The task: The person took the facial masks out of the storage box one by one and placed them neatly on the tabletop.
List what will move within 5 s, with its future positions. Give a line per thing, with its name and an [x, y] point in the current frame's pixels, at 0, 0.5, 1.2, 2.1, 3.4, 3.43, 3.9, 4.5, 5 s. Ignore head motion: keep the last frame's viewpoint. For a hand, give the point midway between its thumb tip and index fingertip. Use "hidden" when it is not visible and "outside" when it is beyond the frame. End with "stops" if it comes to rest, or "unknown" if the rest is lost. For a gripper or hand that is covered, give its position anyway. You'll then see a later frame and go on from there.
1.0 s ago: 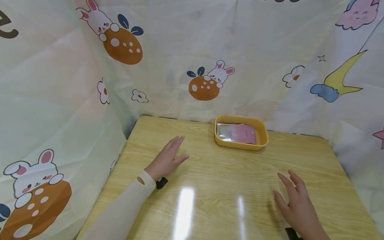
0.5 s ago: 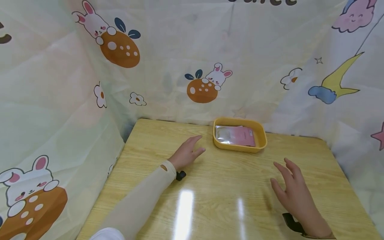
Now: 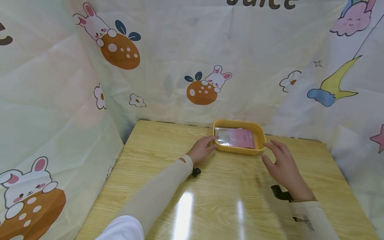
pink and silver mask packet: [235, 138] [235, 138] [233, 138] [233, 134] [246, 145] [247, 147] [240, 162] [232, 167] [228, 166]
right hand: [265, 151] [249, 130] [246, 132] [244, 130] [260, 145] [260, 147] [255, 161] [245, 165] [242, 164]

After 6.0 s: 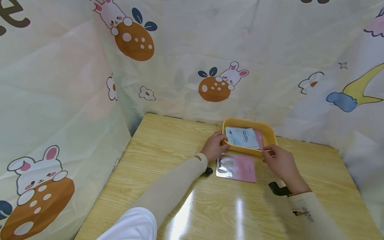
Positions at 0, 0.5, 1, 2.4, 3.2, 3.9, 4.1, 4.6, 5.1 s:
small light blue mask packet: [245, 137] [245, 137] [245, 137] [238, 136] [238, 138] [264, 129] [282, 128] [301, 146] [285, 173]
right hand: [265, 151] [270, 125] [254, 129] [246, 138] [246, 139] [272, 130] [290, 129] [306, 147] [292, 171]

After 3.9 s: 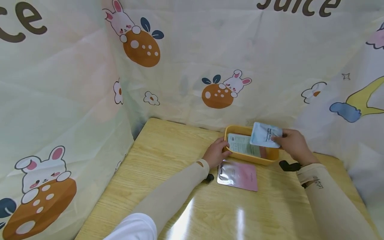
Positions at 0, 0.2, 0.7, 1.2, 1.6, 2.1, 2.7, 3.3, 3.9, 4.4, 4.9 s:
small light blue mask packet: [266, 135] [284, 135] [303, 154] [288, 181] [278, 180] [275, 179] [269, 174] stops
right hand: [274, 137] [292, 136] [309, 155] [294, 179] [283, 181] [287, 183] [292, 164] [283, 139] [260, 137] [255, 137] [247, 141]

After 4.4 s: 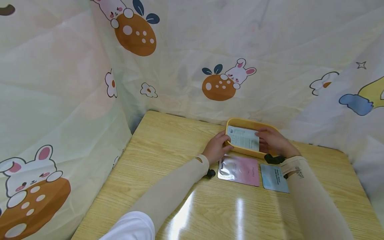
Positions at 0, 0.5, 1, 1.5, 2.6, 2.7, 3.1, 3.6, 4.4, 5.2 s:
mint green mask packet: [244, 138] [244, 134] [246, 132] [259, 133] [273, 163] [276, 165] [263, 187] [241, 195] [238, 199] [237, 199]
right hand: [258, 131] [249, 136] [253, 133] [269, 134] [286, 165] [288, 168] [275, 188] [249, 198] [253, 195] [265, 135]

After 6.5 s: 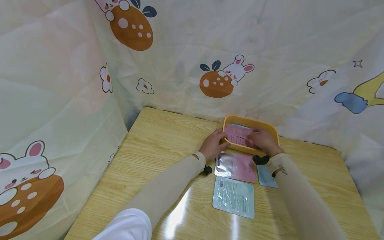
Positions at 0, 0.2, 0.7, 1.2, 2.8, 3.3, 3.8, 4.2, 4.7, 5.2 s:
dark pink mask packet: [242, 136] [242, 136] [242, 133] [247, 130] [282, 197] [282, 210] [279, 210] stops
right hand: [253, 133] [253, 133] [252, 131] [260, 126] [301, 195] [298, 212] [292, 216] [297, 220] [299, 200] [286, 137]

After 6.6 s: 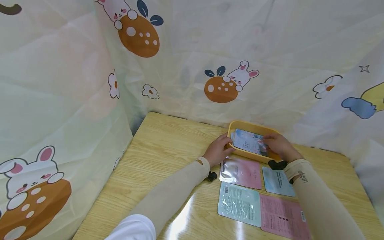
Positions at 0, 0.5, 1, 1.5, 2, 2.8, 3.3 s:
blue floral mask packet: [250, 142] [249, 142] [245, 142] [246, 139] [256, 134] [293, 134] [325, 143]
right hand: [265, 140] [263, 141] [258, 138] [250, 138] [263, 133] [302, 129] [334, 140]

